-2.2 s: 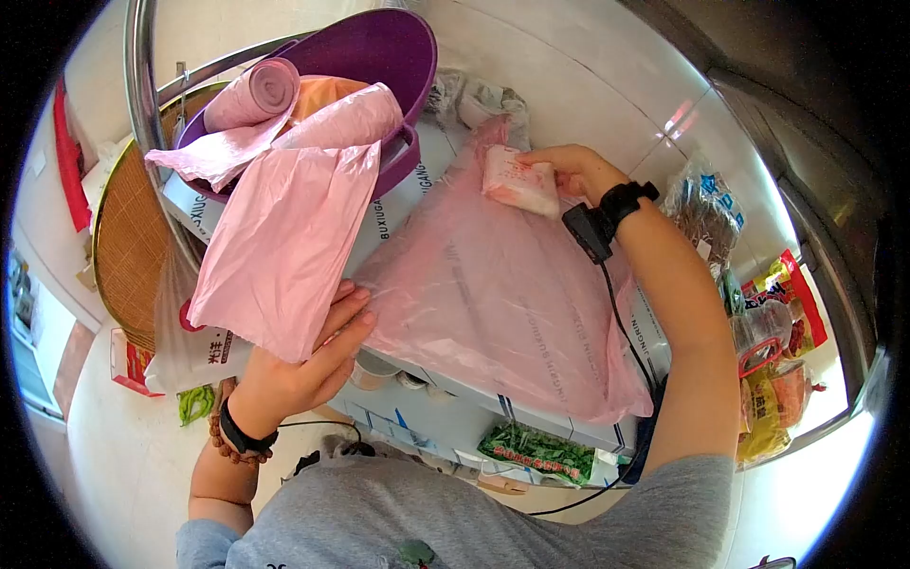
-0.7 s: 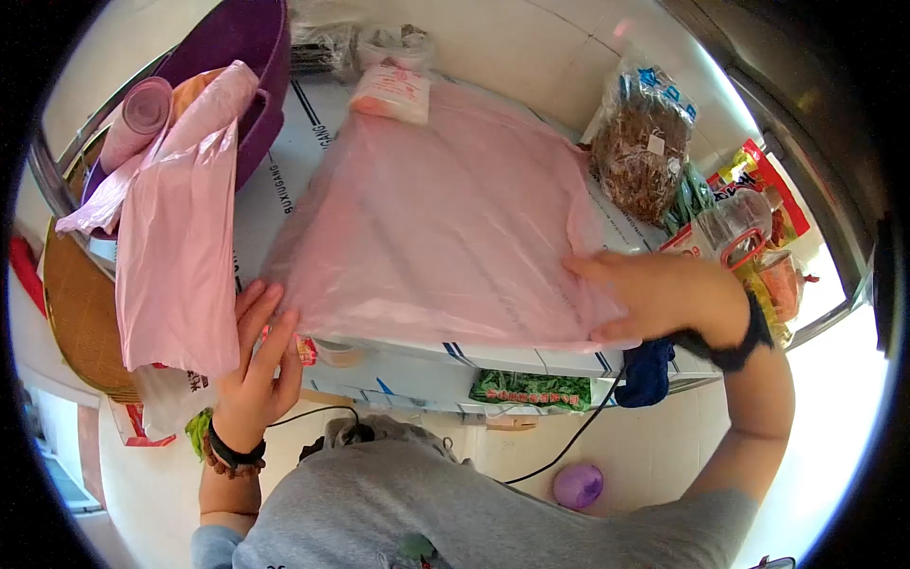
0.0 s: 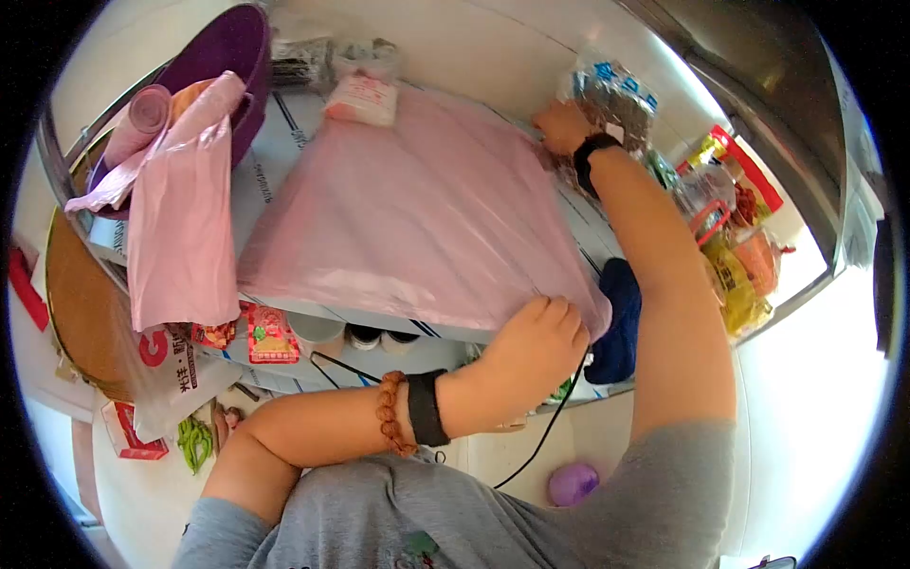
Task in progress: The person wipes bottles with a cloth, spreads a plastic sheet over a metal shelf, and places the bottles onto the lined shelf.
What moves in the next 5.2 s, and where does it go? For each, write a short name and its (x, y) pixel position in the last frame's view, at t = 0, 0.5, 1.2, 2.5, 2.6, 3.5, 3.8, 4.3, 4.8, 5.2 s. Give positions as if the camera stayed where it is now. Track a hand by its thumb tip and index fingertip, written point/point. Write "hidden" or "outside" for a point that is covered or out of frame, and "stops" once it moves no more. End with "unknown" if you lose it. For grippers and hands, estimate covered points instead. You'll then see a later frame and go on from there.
pink plastic sheet: (419, 220) (418, 229) (434, 224) (467, 225) (451, 222) (414, 223) (424, 224) (486, 259) stops
clear bottle with red handle and label: (704, 202) (704, 202) (704, 202) (679, 222) (683, 218) (562, 118) (567, 118) (596, 203) hidden hidden
dark blue cloth: (616, 324) (616, 324) (616, 324) (616, 324) (616, 324) (616, 324) (616, 324) (616, 324) (636, 326) (683, 453)
left hand: (562, 358)/(572, 327) (566, 372)/(574, 351) (576, 359)/(589, 318) (610, 391)/(636, 354) (604, 395)/(628, 354) (487, 386)/(525, 340) (490, 386)/(532, 337) (577, 451)/(630, 405) (657, 334)/(674, 318) (723, 478)/(739, 464)
right hand: (550, 132)/(544, 125) (534, 123)/(537, 122) (572, 115)/(548, 100) (722, 238)/(735, 225) (730, 217)/(725, 211) (594, 82)/(590, 77) (591, 87)/(589, 89) (755, 277)/(739, 262) outside outside

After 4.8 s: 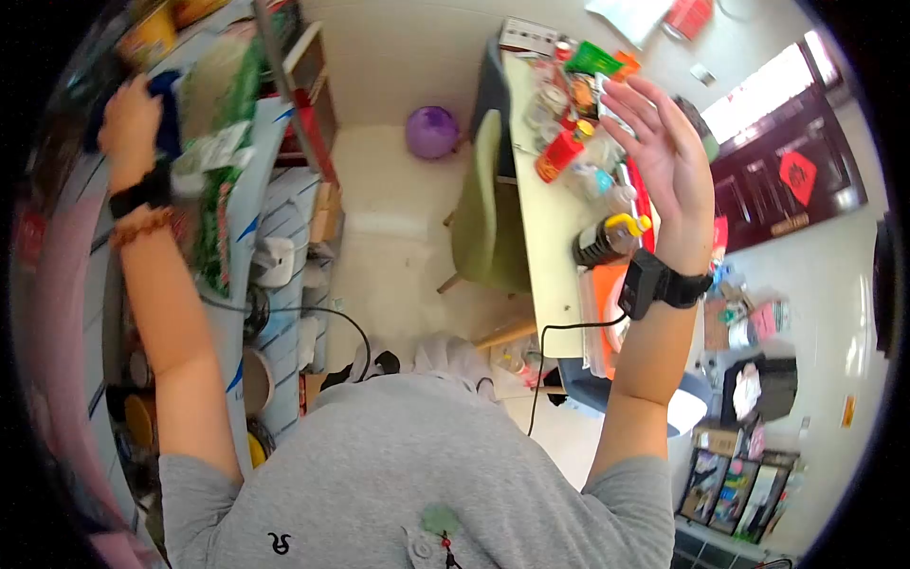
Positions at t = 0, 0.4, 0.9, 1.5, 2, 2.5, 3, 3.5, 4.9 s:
dark blue cloth: (154, 114) (304, 39) (575, 156) (588, 166) (615, 171) (618, 170) (583, 109) (553, 128) (316, 354)
red liquor bottle with gold cap: (562, 151) (562, 151) (562, 151) (562, 151) (568, 152) (563, 163) (540, 158) (503, 152) (307, 404)
left hand: (145, 100)/(138, 80) outside (587, 133)/(583, 126) (591, 164)/(596, 155) (568, 136)/(584, 118) (571, 157)/(581, 138) (581, 136)/(587, 123) (525, 136)/(526, 115) (312, 452)/(242, 430)
right hand: (669, 96)/(631, 78) (676, 157)/(655, 145) (562, 173)/(575, 158) (607, 179)/(596, 172) (645, 170)/(636, 154) (657, 178)/(646, 163) (588, 106)/(596, 97) (539, 125)/(535, 117) (307, 384)/(288, 365)

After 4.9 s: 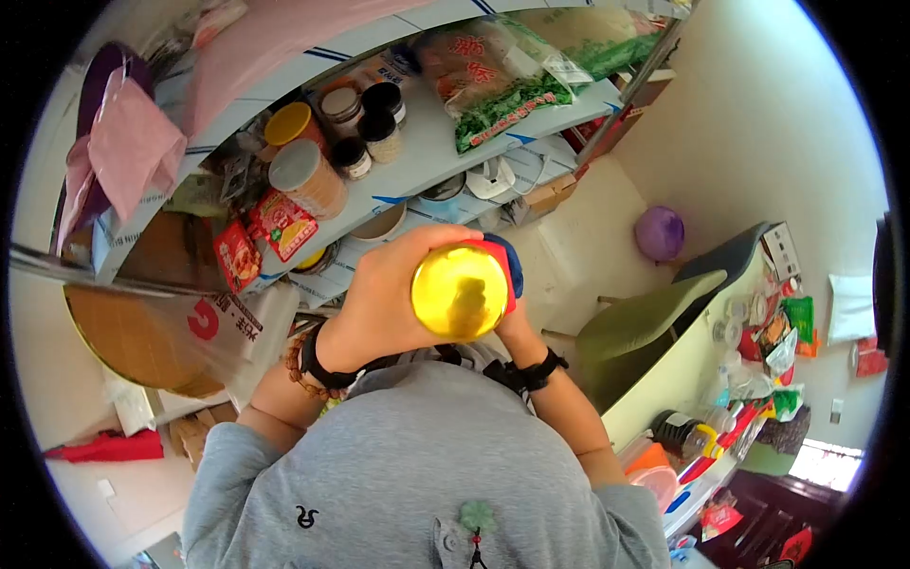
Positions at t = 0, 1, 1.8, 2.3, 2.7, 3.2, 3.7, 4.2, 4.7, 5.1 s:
dark blue cloth: (508, 263) (475, 337) (406, 314) (379, 323) (406, 356) (424, 328) (422, 308) (387, 288) (384, 321) (407, 347)
red liquor bottle with gold cap: (476, 282) (435, 297) (329, 339) (301, 322) (331, 319) (354, 322) (360, 322) (325, 296) (260, 293) (286, 283)
left hand: (482, 315)/(472, 233) (446, 368)/(427, 253) (401, 379)/(321, 290) (356, 353)/(287, 305) (373, 388)/(293, 276) (386, 384)/(296, 285) (410, 368)/(306, 303) (364, 321)/(274, 282) (290, 348)/(200, 266) (301, 377)/(221, 216)
right hand: (480, 270)/(481, 243) (456, 259)/(420, 270) (382, 373)/(360, 306) (349, 388)/(330, 325) (347, 374)/(334, 302) (361, 350)/(354, 270) (378, 287)/(349, 252) (351, 339)/(342, 258) (336, 305)/(314, 257) (401, 238)/(335, 262)

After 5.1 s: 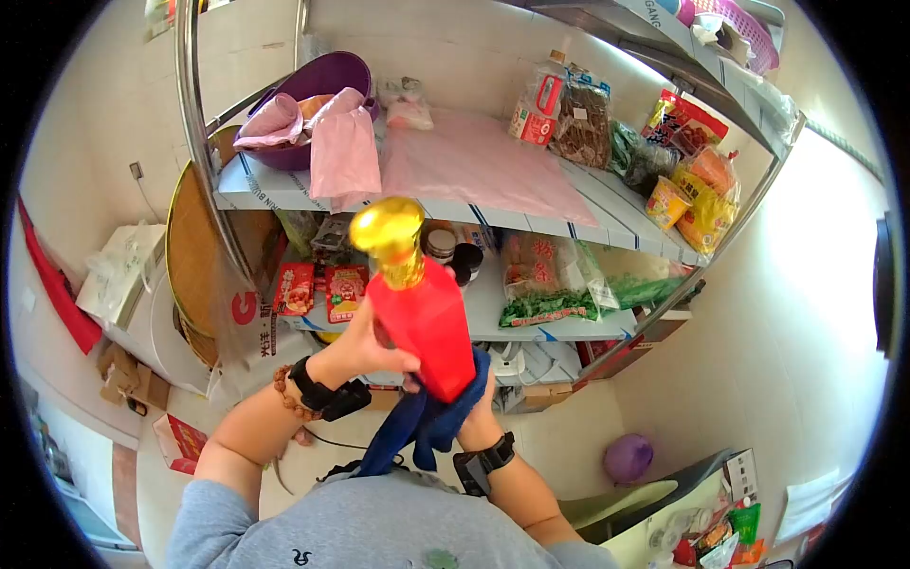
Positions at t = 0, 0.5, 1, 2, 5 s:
dark blue cloth: (434, 413) (499, 358) (633, 216) (630, 245) (630, 245)
red liquor bottle with gold cap: (422, 320) (443, 287) (489, 215) (487, 92) hidden
left hand: (418, 364)/(411, 263) (451, 313)/(463, 256) (483, 218)/(508, 186) (496, 82)/(490, 72) unknown
right hand: (473, 344)/(426, 335) (510, 313)/(514, 317) (632, 143)/(638, 136) (491, 95)/(477, 77) unknown

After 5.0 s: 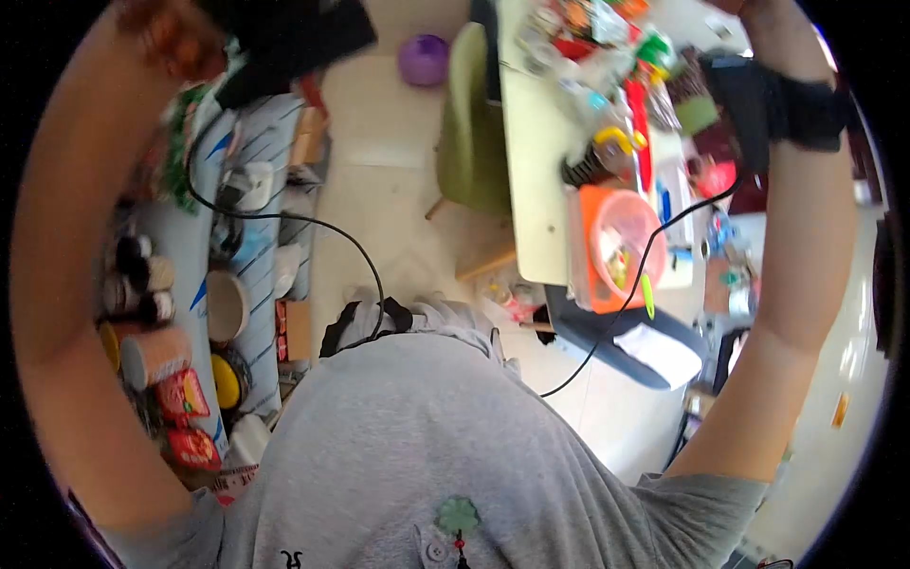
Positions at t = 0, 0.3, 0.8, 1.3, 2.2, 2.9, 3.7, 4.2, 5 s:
dark blue cloth: (123, 56) (123, 56) (123, 56) (123, 56) (123, 56) (123, 56) (123, 56) (75, 95) (82, 339)
honey jug with yellow cap and handle: (597, 159) (597, 159) (620, 158) (606, 151) (499, 180) (185, 322) (67, 297) (96, 366) (113, 369)

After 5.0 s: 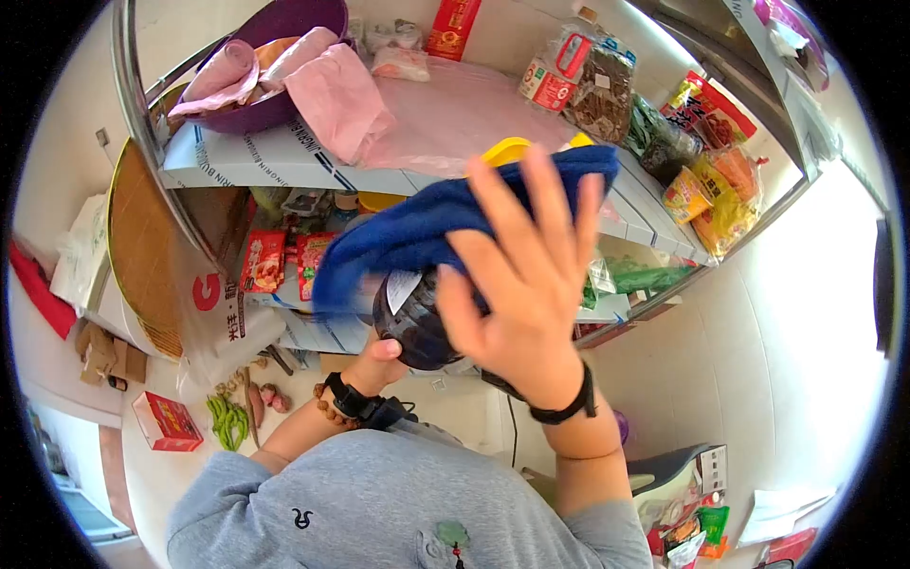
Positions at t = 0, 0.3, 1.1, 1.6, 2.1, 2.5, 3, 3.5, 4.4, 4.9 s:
dark blue cloth: (441, 220) (436, 306) (491, 213) (464, 263) (530, 298) (432, 162) (507, 373) (566, 197) (627, 203) (413, 309)
honey jug with yellow cap and handle: (434, 299) (485, 229) (484, 292) (473, 228) (452, 262) (486, 310) (473, 322) (460, 343) (475, 245) (452, 211)
left hand: (395, 343)/(427, 289) (391, 344)/(425, 304) (399, 351)/(421, 284) (381, 316)/(435, 287) (377, 290)/(456, 289) (471, 318)/(528, 368) (480, 356)/(520, 402) (473, 349)/(521, 417) (389, 276)/(471, 264) (379, 291)/(443, 261)
right hand: (466, 260)/(479, 236) (437, 341)/(450, 343) (583, 259)/(554, 246) (438, 323)/(439, 284) (540, 322)/(533, 262) (583, 219)/(500, 202) (582, 249)/(519, 231) (581, 271)/(559, 259) (692, 257)/(672, 213) (424, 374)/(427, 360)

